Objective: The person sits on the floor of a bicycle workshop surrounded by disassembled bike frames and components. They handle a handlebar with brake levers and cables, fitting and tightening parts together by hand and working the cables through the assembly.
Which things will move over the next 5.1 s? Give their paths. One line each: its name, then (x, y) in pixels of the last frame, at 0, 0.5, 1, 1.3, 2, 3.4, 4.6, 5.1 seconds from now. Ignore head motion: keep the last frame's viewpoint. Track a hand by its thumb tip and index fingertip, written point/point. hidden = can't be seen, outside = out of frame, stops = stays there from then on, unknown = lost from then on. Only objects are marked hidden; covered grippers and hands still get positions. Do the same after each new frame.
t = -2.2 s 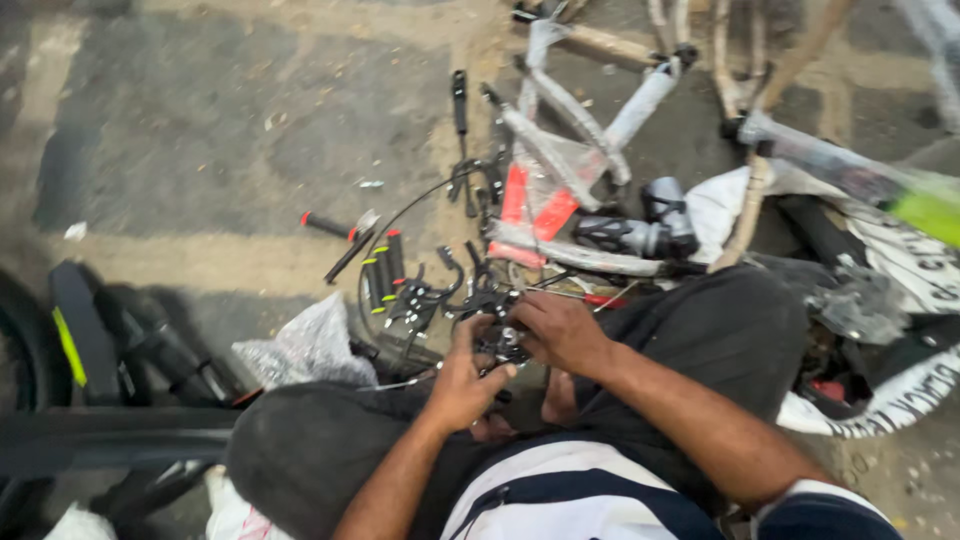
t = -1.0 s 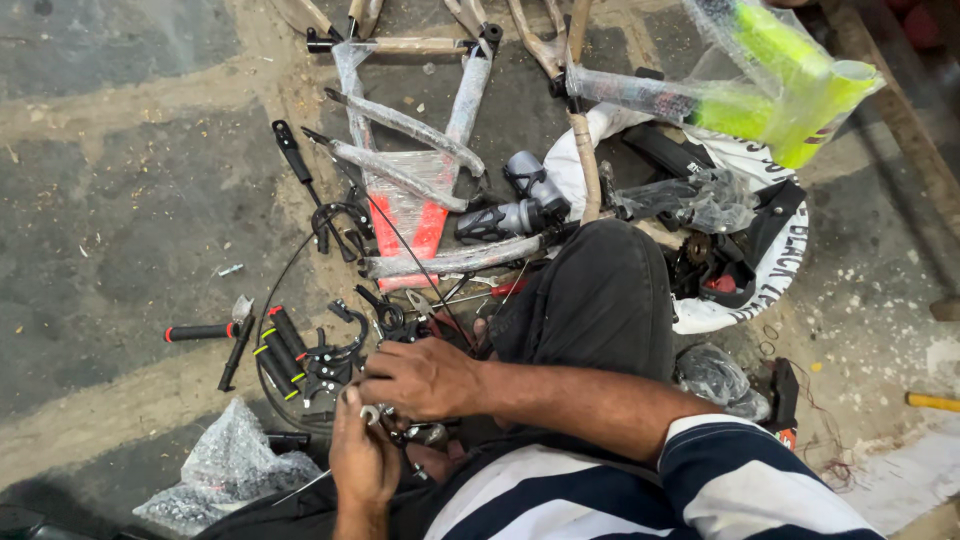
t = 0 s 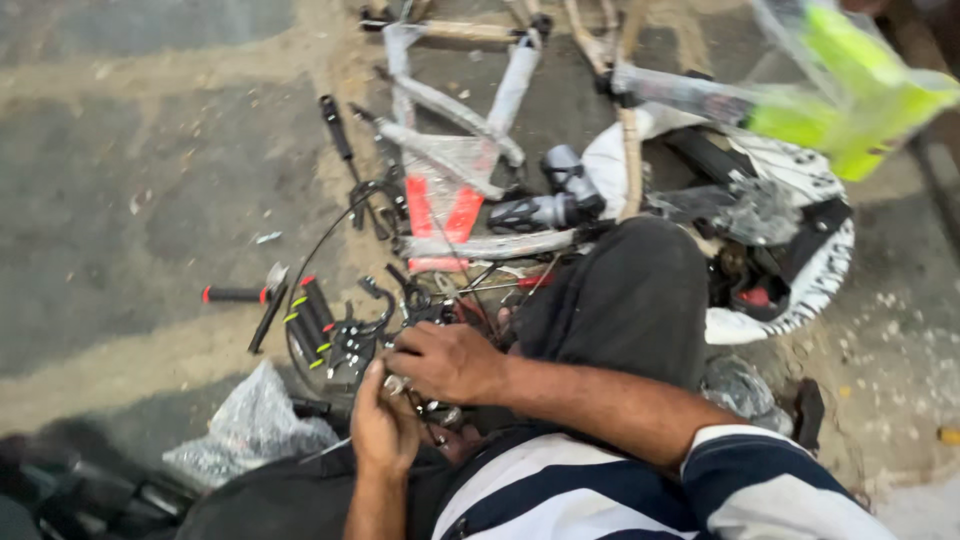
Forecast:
black brake caliper with long bolt: (411, 399) (426, 364) (415, 358) (427, 351) (424, 355) (437, 363) (411, 356) (405, 367)
small silver wrench: (398, 384) (416, 355) (431, 331) (433, 334) (438, 341) hidden (500, 297) (430, 315)
left hand: (374, 362)/(393, 349) (390, 345)/(398, 331) (395, 335)/(402, 321) (405, 335)/(413, 320) (404, 341)/(416, 331) (422, 348)/(432, 339) (363, 349)/(387, 340) (320, 365)/(344, 346)
right hand: (411, 379)/(393, 360) (465, 344)/(440, 330) (437, 335)/(437, 331) (448, 325)/(439, 314) (441, 349)/(441, 343) (446, 351)/(440, 333) (462, 294)/(491, 306) (436, 318)/(429, 339)

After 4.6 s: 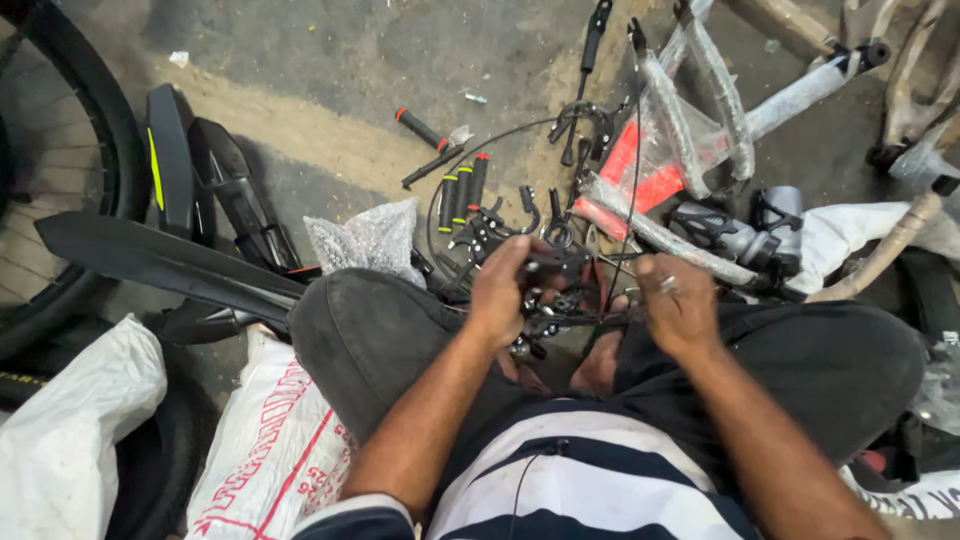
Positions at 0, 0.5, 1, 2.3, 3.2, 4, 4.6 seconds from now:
black brake caliper with long bolt: (552, 279) (538, 284) (552, 275) (569, 293) (573, 301) (560, 305) (563, 294)
small silver wrench: (666, 285) (595, 257) hidden (571, 308) (584, 294) (562, 314) (602, 287)
left hand: (518, 245)/(540, 252) (470, 232)/(496, 231) (527, 247)/(555, 252) (580, 338)/(565, 278) (588, 341)/(590, 284) (548, 269)/(578, 277) (556, 266)/(574, 274)
right hand: (636, 258)/(646, 287) (600, 263)/(577, 276) (592, 282)/(589, 283) (582, 314)/(580, 296) (586, 303)/(585, 267) (567, 312)/(567, 288) (593, 301)/(598, 270)

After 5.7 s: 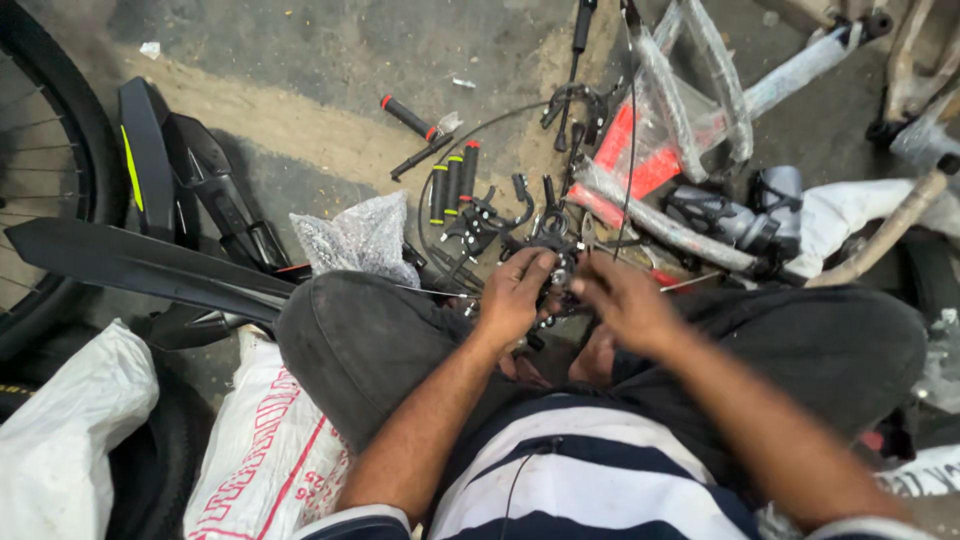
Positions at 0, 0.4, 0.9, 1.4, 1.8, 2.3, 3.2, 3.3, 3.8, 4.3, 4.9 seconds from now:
black brake caliper with long bolt: (555, 282) (562, 285) (562, 284) (562, 279) (558, 283) (561, 282) (566, 285) (568, 284) (553, 272) (500, 218) (378, 200)
left hand: (549, 256)/(561, 262) (557, 258)/(567, 264) (559, 256)/(568, 265) (553, 253)/(561, 259) (553, 257)/(560, 260) (557, 257)/(564, 258) (564, 263)/(567, 261) (565, 257)/(564, 258) (527, 237)/(532, 245) (524, 202)/(506, 198) (415, 205)/(390, 189)
right hand: (565, 290)/(566, 273) (600, 283)/(598, 267) (597, 282)/(599, 269) (585, 284)/(586, 273) (572, 282)/(574, 275) (594, 285)/(582, 264) (579, 289)/(595, 273) (605, 294)/(625, 278) (640, 238)/(598, 219) (621, 225)/(600, 219) (533, 248)/(519, 227)

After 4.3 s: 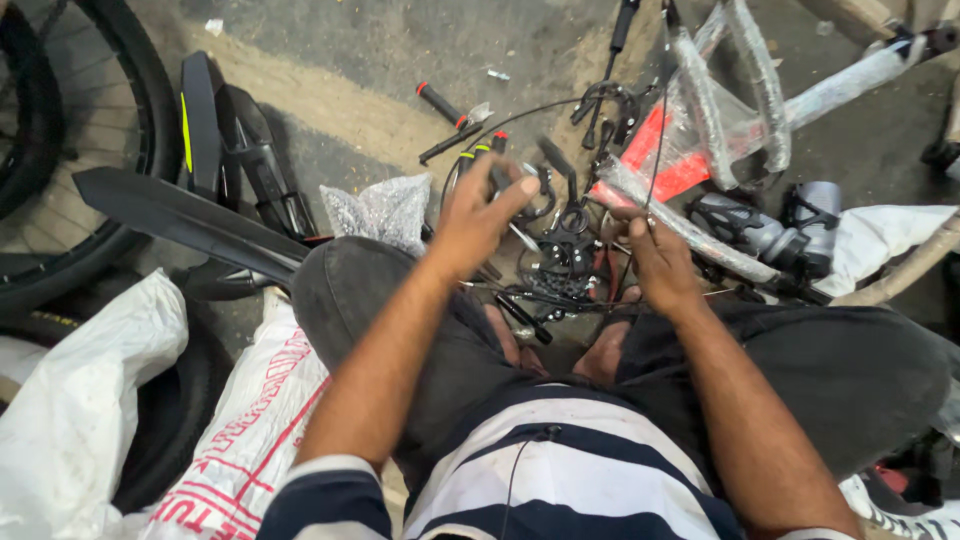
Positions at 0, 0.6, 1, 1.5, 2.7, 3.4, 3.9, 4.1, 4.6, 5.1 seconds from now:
black brake caliper with long bolt: (513, 202) (403, 181) (403, 181) (403, 191) stops
black curved brake caliper: (540, 198) (540, 198) (521, 202) (586, 226) (623, 258) (624, 266) (621, 269) (616, 263) (613, 260) (614, 254)
left hand: (533, 185)/(518, 181) (436, 186)/(415, 169) (460, 180)/(440, 161) (583, 219)/(597, 195) (624, 262)/(624, 233) (631, 263)/(641, 246) (637, 266)/(645, 248) (630, 263)/(630, 247) (621, 259)/(613, 236) (624, 257)/(622, 236)
right hand: (634, 220)/(615, 214) (547, 239)/(536, 218) (514, 204)/(523, 194) (577, 248)/(572, 241) (609, 282)/(599, 272) (602, 286)/(598, 283) (601, 282)/(593, 273) (600, 281)/(593, 273) (600, 282)/(592, 278) (602, 277)/(592, 268)

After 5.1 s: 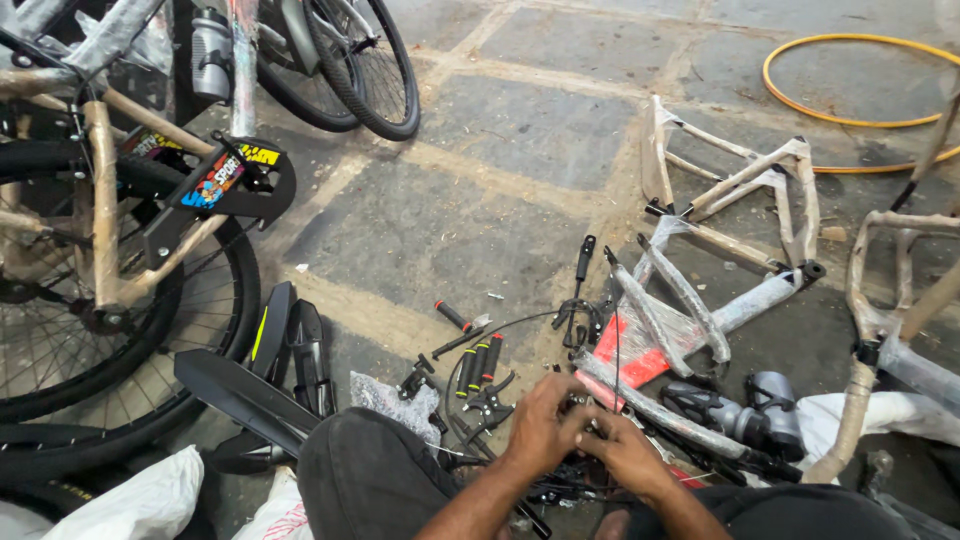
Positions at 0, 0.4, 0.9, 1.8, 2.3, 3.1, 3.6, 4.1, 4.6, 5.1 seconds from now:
black curved brake caliper: (582, 414) (581, 419) (566, 419) (555, 415) (559, 425) (554, 422) (560, 427) (559, 425) (554, 425) (563, 441)
small silver wrench: hidden hidden hidden (585, 408) (582, 412) (575, 445) (579, 411) (586, 450) (589, 418) (600, 444)
left hand: (584, 408)/(580, 391) (583, 405)/(587, 391) (592, 484)/(551, 364) (546, 436)/(570, 409) (558, 454)/(576, 424) (555, 458)/(568, 402) (564, 465)/(570, 411) (559, 460)/(572, 408) (552, 457)/(575, 408) (560, 476)/(589, 436)
right hand: (576, 437)/(570, 432) (576, 438)/(572, 429) (585, 403)/(574, 423) (622, 424)/(595, 402) (614, 437)/(595, 411) (583, 459)/(569, 454) (609, 431)/(586, 407) (584, 468)/(577, 455) (626, 432)/(600, 407) (618, 453)/(608, 436)

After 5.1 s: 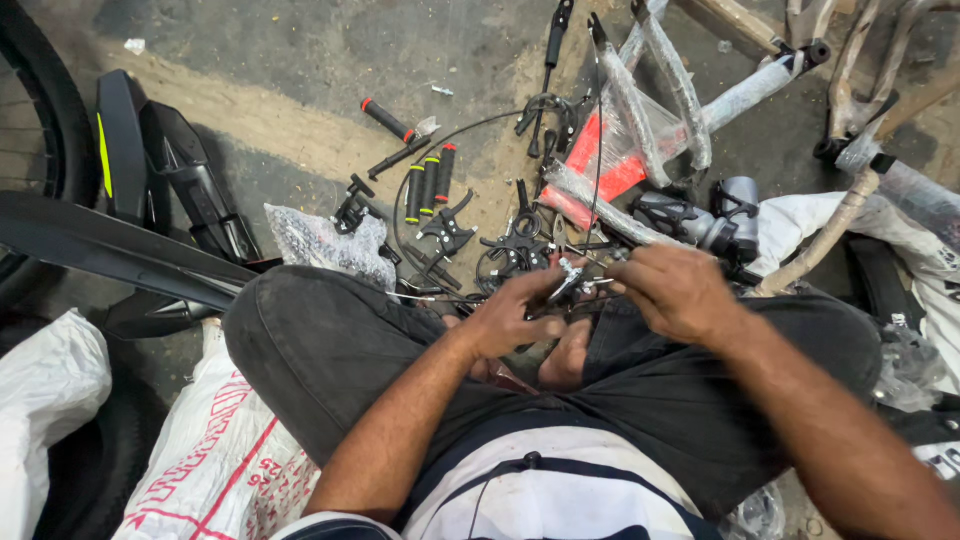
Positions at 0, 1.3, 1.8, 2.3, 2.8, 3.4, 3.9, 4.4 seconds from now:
black curved brake caliper: (561, 285) (560, 278) (556, 278) (538, 265) (563, 241) (550, 275) (562, 291) (567, 295)
small silver wrench: (598, 283) (599, 276) (590, 283) hidden hidden hidden (571, 289) (600, 307)
left hand: (565, 329)/(584, 274) (569, 326)/(581, 254) (558, 318)/(576, 266) (519, 260)/(556, 240) (470, 234)/(510, 188) (553, 290)/(547, 242) (558, 315)/(558, 254) (557, 322)/(567, 272)
right hand: (619, 291)/(609, 275) (639, 285)/(619, 267) (605, 287)/(601, 287) (584, 253)/(563, 251) (608, 237)/(589, 233) (589, 277)/(583, 273) (578, 306)/(579, 297) (605, 314)/(611, 291)

